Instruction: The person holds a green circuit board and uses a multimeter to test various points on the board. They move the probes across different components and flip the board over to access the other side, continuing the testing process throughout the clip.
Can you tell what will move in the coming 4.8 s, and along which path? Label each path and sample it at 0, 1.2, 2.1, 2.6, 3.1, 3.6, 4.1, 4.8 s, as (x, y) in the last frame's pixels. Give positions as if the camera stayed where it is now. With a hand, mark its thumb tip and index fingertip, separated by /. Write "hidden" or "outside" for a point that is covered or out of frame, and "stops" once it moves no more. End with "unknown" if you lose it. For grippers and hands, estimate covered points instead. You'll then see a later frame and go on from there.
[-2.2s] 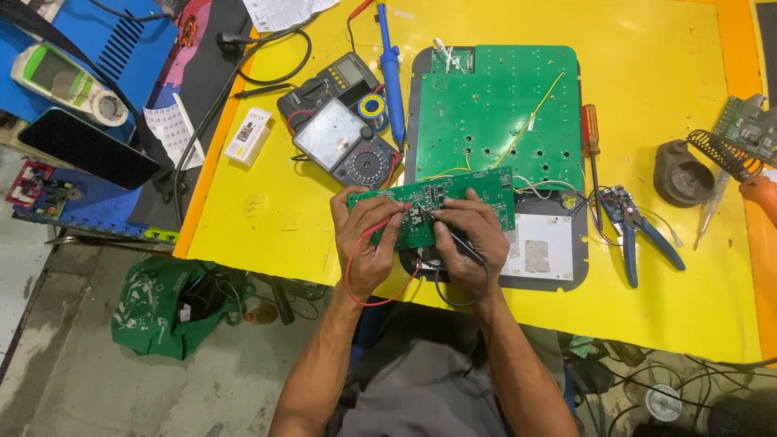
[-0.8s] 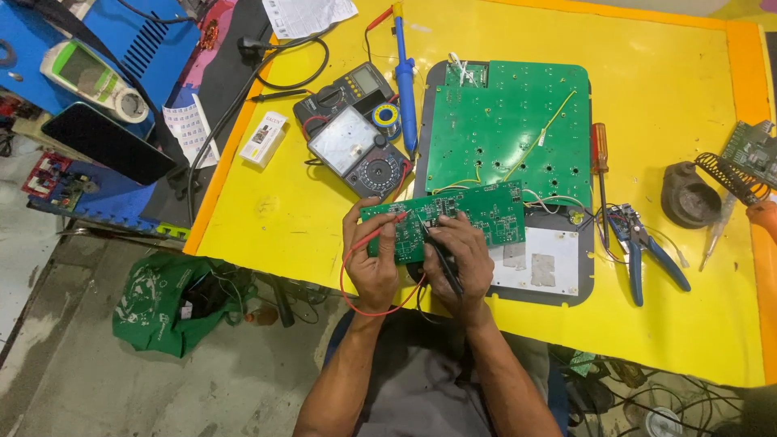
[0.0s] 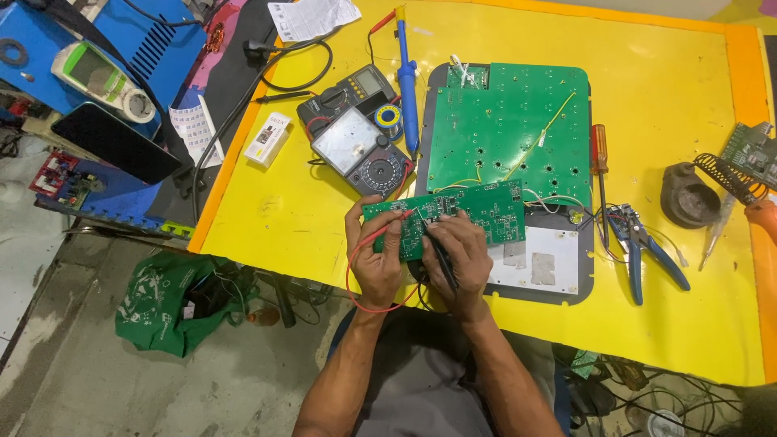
black multimeter probe: (442, 260) (444, 265) (450, 269) stops
left hand: (397, 222)/(403, 213) (382, 228)/(391, 220) (391, 229)/(400, 227) (395, 232)/(403, 230) stops
right hand: (422, 238)/(429, 227) (420, 246)/(425, 236) (423, 249)/(428, 244) (427, 251)/(432, 247) stops

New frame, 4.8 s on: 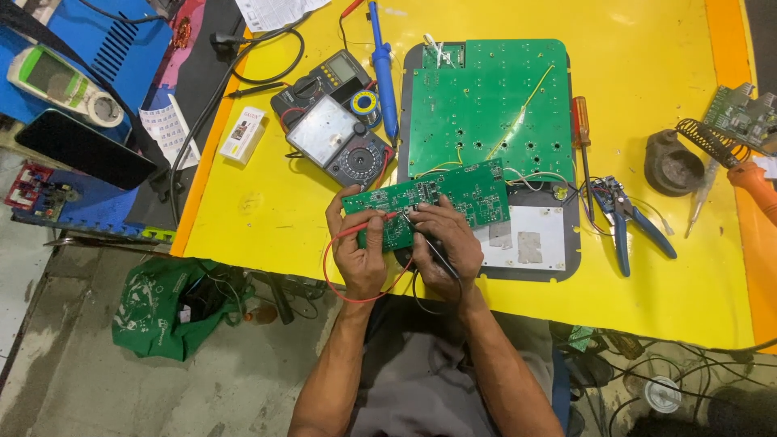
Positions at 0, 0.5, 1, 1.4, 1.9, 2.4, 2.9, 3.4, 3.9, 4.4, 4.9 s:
narrow green circuit board: (426, 199) (425, 198) (428, 197) (428, 196) (426, 202) (432, 192) (454, 192) (458, 194) (469, 205) (465, 200) (426, 211)
red multimeter probe: (368, 223) (367, 222) (369, 221) (364, 218) (358, 223) (340, 218) (399, 242) (401, 238) (414, 253) (416, 263) (396, 260)
black multimeter probe: (437, 254) (437, 252) (437, 253) (448, 257) (513, 229) (527, 217) (520, 150) (496, 297) (496, 272) (509, 282) (443, 298)
left hand: (378, 218)/(385, 216) (376, 216)/(383, 214) (376, 215)/(384, 213) (371, 215)/(379, 211) (361, 226)/(370, 220) (337, 217)/(346, 211) (390, 237)/(404, 236) (390, 233)/(406, 229) (410, 252)/(420, 252) (420, 264)/(430, 253) (410, 251)/(411, 232)
right hand: (412, 235)/(415, 230) (412, 233)/(415, 229) (413, 233)/(415, 229) (421, 234)/(422, 224) (502, 212)/(513, 198) (513, 195)/(528, 177) (507, 130)/(513, 109) (518, 286)/(485, 281) (463, 275)/(484, 238) (479, 262)/(494, 232) (420, 303)/(426, 278)

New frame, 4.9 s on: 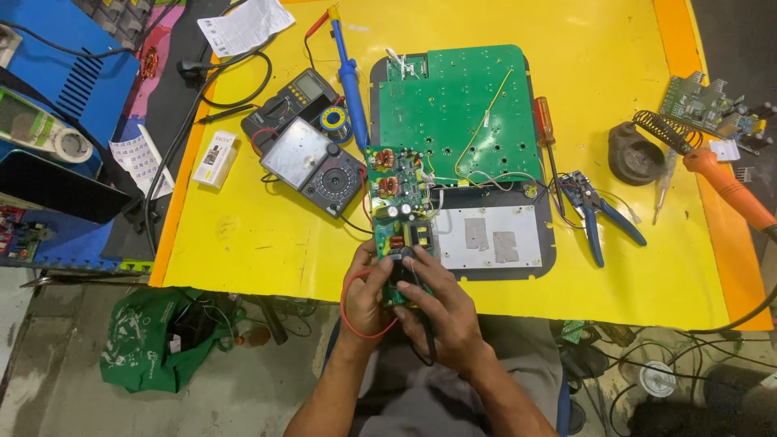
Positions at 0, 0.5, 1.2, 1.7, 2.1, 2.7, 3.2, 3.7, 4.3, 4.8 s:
red multimeter probe: (375, 269) (359, 265) (350, 268) (341, 261) (339, 267) (368, 212) (378, 205) stops
black multimeter probe: (421, 303) (445, 301) (434, 312) (428, 311) (426, 309) (463, 230) (438, 206) stops
left hand: (388, 260)/(388, 241) (375, 254)/(384, 237) (369, 262)/(369, 240) (353, 262)/(351, 238) (353, 265)/(352, 244) (380, 209)/(375, 194) (394, 197)/(388, 197) stops
right hand: (399, 311)/(402, 285) (411, 297)/(429, 261) (411, 294)/(416, 272) (405, 295)/(412, 273) (404, 294)/(410, 272) (440, 221)/(450, 199) (406, 201)/(412, 192) (405, 203)/(412, 199) stops

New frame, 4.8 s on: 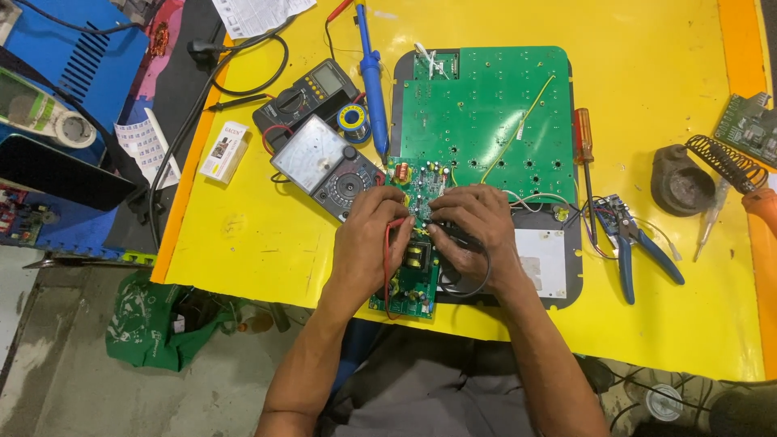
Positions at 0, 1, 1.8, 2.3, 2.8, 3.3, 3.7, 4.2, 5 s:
red multimeter probe: (398, 223) (397, 217) (390, 210) (405, 222) stops
black multimeter probe: (458, 234) (459, 237) (465, 238) (499, 227) (476, 240) (472, 242) (467, 238) (465, 235) (465, 232)
left hand: (415, 217)/(410, 214) (415, 212)/(412, 208) (409, 201)/(410, 197) (422, 218)/(423, 208) (420, 214)/(419, 208) (420, 216)/(418, 213) stops
right hand: (424, 227)/(430, 221) (432, 218)/(435, 214) (440, 223)/(446, 218) (474, 204)/(480, 199) (450, 222)/(454, 211) (447, 227)/(447, 217) (442, 224)/(443, 214) stops

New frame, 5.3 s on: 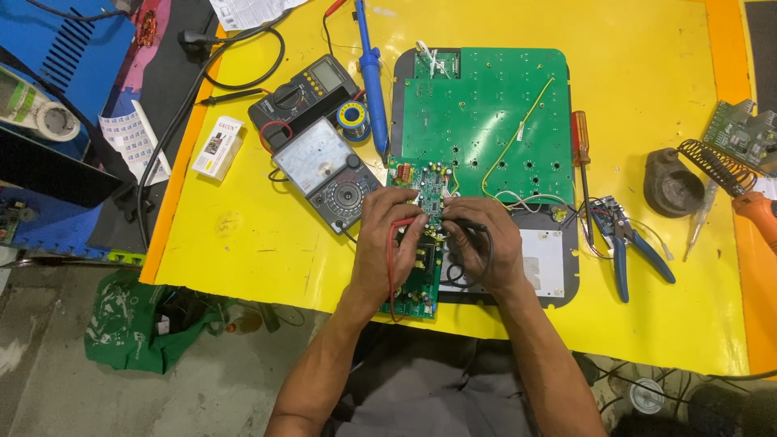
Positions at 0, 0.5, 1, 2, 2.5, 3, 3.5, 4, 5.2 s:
narrow green circuit board: (422, 240) (423, 240) (425, 239) (420, 224) (411, 236) (407, 232) (415, 234) (396, 200) (414, 177)
red multimeter probe: (406, 221) (407, 222) (412, 225) (401, 191) (384, 316) (397, 347) (383, 341) (270, 220) (348, 160)
black multimeter probe: (470, 232) (468, 227) (467, 228) (474, 176) (450, 168) (435, 163) (455, 159) (470, 152) (490, 168)
left hand: (423, 216)/(424, 215) (426, 216)/(427, 214) (430, 219)/(429, 216) (423, 182)/(423, 175) (404, 321)/(412, 302) (413, 353)/(422, 338) (395, 344)/(402, 334) (285, 211)/(270, 196) (359, 149)/(357, 140)
right hand: (444, 222)/(446, 214) (445, 221)/(446, 213) (445, 222)/(447, 215) (448, 169)/(452, 163) (435, 175)/(438, 155) (421, 168)/(421, 152) (441, 162)/(436, 148) (453, 154)/(457, 135) (473, 162)/(485, 148)

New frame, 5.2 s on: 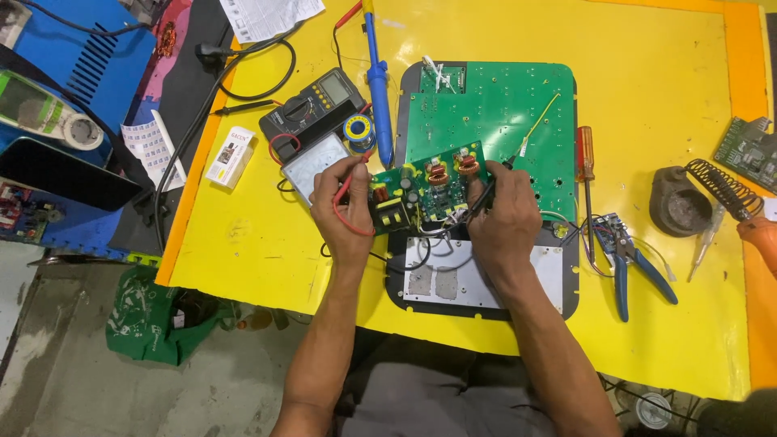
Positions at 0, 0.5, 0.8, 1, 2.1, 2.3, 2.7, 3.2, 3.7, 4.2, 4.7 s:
narrow green circuit board: (415, 194) (418, 198) (408, 201) (406, 197) (396, 196) stops
red multimeter probe: (351, 178) (397, 206) (332, 191) (230, 168) (347, 239) (345, 237) (341, 238) (343, 238) (343, 238) (338, 238) (329, 253)
black multimeter probe: (492, 186) (495, 187) (493, 188) (496, 189) (420, 225) (417, 223) (430, 229) (425, 233) (426, 234) (443, 215) (443, 217)
left hand: (361, 169)/(360, 159) (418, 203)/(412, 191) (343, 182)/(354, 173) (227, 158)/(241, 150) (354, 233)/(360, 224) (352, 233)/(357, 224) (352, 230)/(358, 223) (350, 231)/(358, 223) (351, 231)/(357, 223) (343, 234)/(350, 224) (340, 243)/(340, 232)
right hand: (475, 179)/(487, 166) (469, 181)/(485, 166) (472, 181)/(486, 168) (474, 180)/(488, 168) (412, 231)/(405, 222) (412, 227)/(408, 215) (418, 221)/(414, 207) (415, 219)/(411, 211) (416, 226)/(411, 219) (429, 213)/(429, 203) (430, 222)/(427, 207)

